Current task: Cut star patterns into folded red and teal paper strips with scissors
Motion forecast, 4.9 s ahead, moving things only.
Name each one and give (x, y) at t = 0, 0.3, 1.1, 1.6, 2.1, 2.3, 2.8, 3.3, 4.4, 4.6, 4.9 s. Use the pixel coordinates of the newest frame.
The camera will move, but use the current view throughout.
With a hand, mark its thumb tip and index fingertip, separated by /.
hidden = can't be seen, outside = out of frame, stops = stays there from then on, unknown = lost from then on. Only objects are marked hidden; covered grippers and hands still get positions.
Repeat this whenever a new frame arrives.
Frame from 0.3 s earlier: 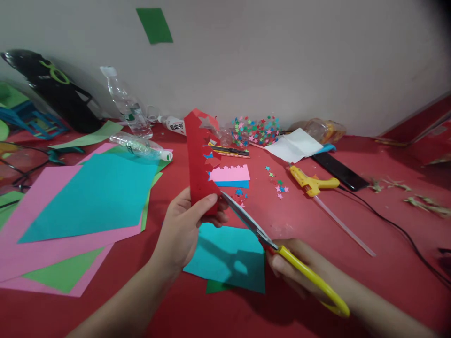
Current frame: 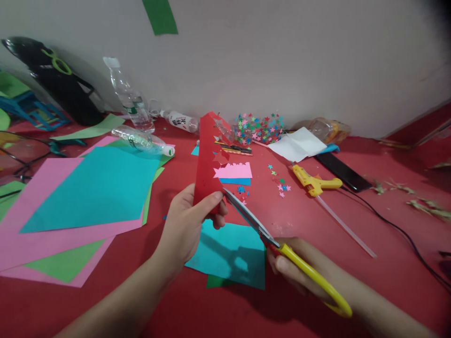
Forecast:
red paper strip with star cutouts: (209, 164) (207, 168) (209, 164) (217, 160) (218, 162) (219, 162) (218, 166) (216, 164) (196, 173) stops
left hand: (221, 192)/(219, 200) (224, 193)/(226, 197) (224, 194)/(223, 201) (224, 194)/(221, 201) (223, 195)/(218, 203) (223, 197)/(219, 204) (225, 196)/(219, 206) (222, 191)/(221, 202) (229, 197)/(233, 210) stops
right hand: (273, 260)/(282, 276) (269, 259)/(283, 273) (270, 252)/(285, 273) (272, 253)/(288, 267) (272, 260)/(288, 268) (273, 256)/(287, 268) (271, 253)/(288, 267) (272, 251)/(285, 262) (271, 253)/(281, 276) (272, 254)/(281, 273) (272, 252)/(286, 274)

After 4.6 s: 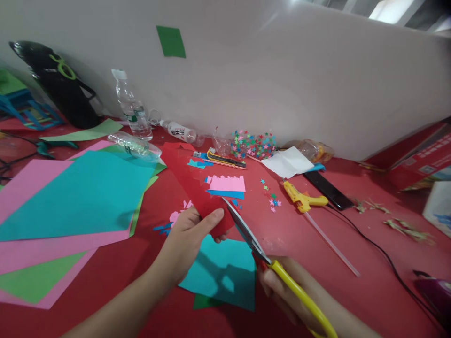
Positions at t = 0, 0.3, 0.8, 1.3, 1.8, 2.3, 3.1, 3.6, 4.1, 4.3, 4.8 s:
red paper strip with star cutouts: (195, 186) (196, 186) (198, 184) (220, 174) (230, 177) (232, 181) (237, 190) (237, 193) (239, 195) stops
left hand: (223, 211)/(226, 225) (225, 212)/(225, 227) (222, 211)/(223, 222) (215, 201)/(211, 207) (214, 202)/(215, 207) (215, 203)/(216, 216) (212, 202)/(211, 210) (213, 202)/(210, 210) (215, 204)/(213, 212) stops
right hand: (264, 270)/(271, 292) (264, 269)/(277, 292) (265, 268)/(274, 288) (260, 261)/(273, 278) (259, 272)/(272, 284) (264, 274)/(275, 289) (263, 273)/(271, 293) (261, 271)/(274, 292) stops

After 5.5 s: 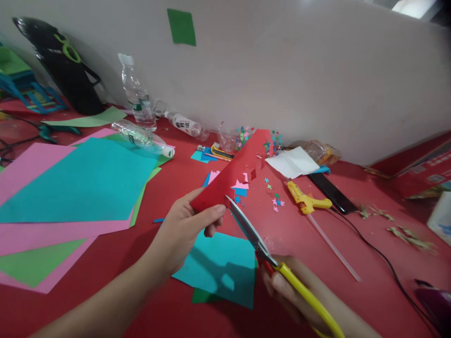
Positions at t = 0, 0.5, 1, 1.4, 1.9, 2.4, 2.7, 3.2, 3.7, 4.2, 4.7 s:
red paper strip with star cutouts: (235, 171) (234, 171) (238, 172) (254, 179) (250, 210) (234, 201) (234, 201) (232, 200) (232, 206) stops
left hand: (225, 205)/(222, 209) (225, 205)/(220, 212) (227, 208)/(220, 214) (222, 201)/(214, 211) (219, 196)/(219, 205) (218, 197)/(215, 210) (219, 199)/(214, 209) (220, 199)/(213, 207) (220, 199)/(215, 207) (220, 202)/(214, 210) (222, 202)/(216, 212)

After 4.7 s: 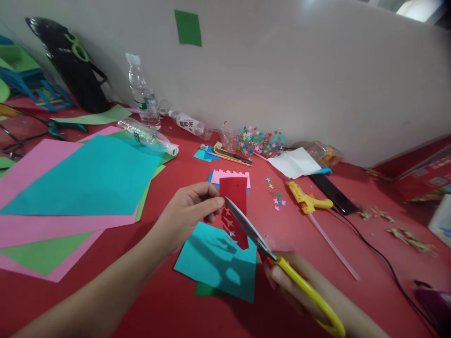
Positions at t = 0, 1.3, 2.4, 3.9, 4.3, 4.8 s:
yellow-handled scissors: (276, 259) (276, 260) (276, 260) (276, 250) (260, 235) (259, 238)
red paper strip with star cutouts: (235, 206) (240, 204) (257, 192) (258, 198) (249, 185) (232, 194)
left hand: (225, 199)/(219, 208) (218, 189)/(215, 194) (220, 190)/(215, 198) (222, 193)/(221, 200) (212, 182)/(211, 198) (208, 182)/(205, 197)
right hand: (268, 267)/(276, 287) (271, 268)/(276, 285) (270, 267)/(273, 288) (267, 252)/(269, 275) (248, 241)/(253, 260) (244, 244)/(257, 262)

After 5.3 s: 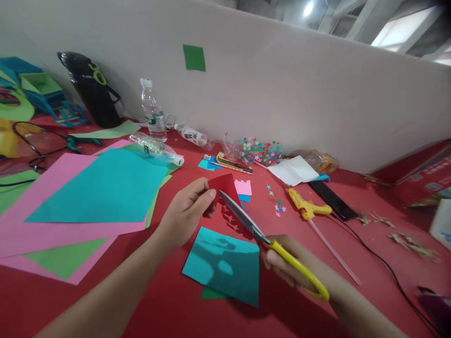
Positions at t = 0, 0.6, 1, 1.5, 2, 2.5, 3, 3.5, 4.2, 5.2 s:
yellow-handled scissors: (271, 243) (268, 254) (270, 258) stops
left hand: (214, 190)/(213, 204) (220, 191)/(221, 198) (221, 196)/(222, 197) (222, 197)/(221, 198) (225, 198)/(227, 200) (224, 197)/(228, 199) (224, 197)/(226, 199) (225, 196)/(226, 200) (222, 194)/(221, 199) (224, 198)/(222, 204)
right hand: (264, 253)/(274, 266) (251, 261)/(267, 280) (255, 271)/(271, 285) (264, 265)/(275, 283) (263, 264)/(274, 282) (261, 269)/(271, 286) (262, 263)/(274, 287) (265, 261)/(275, 283) (261, 264)/(271, 280) (264, 265)/(276, 282)

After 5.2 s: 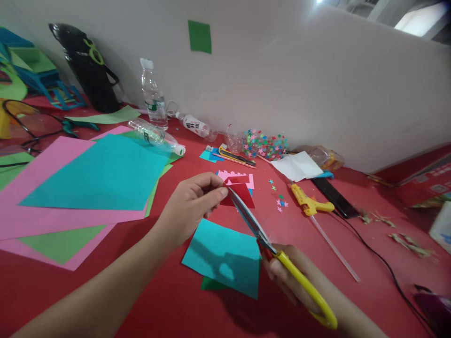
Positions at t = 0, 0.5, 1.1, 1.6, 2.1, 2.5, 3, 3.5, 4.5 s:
yellow-handled scissors: (276, 253) (275, 252) (277, 250) (277, 255) (273, 256) (274, 254) (275, 255) (276, 250) (302, 205)
red paper strip with star cutouts: (238, 193) (238, 193) (238, 194) (236, 203) (239, 205) (238, 206) (236, 205) (233, 207) (276, 217)
left hand: (228, 189)/(225, 196) (229, 189)/(226, 196) (224, 187)/(223, 194) (227, 189)/(228, 193) (230, 190)/(230, 191) (230, 193)/(230, 195) (230, 192)/(230, 195) (229, 191)/(228, 195) (243, 204)/(243, 210)
right hand: (268, 259)/(277, 277) (265, 259)/(275, 276) (265, 258)/(275, 278) (266, 263)/(265, 285) (265, 259)/(267, 289) (268, 259)/(270, 280) (269, 259)/(272, 281) (265, 254)/(277, 277) (284, 210)/(291, 222)

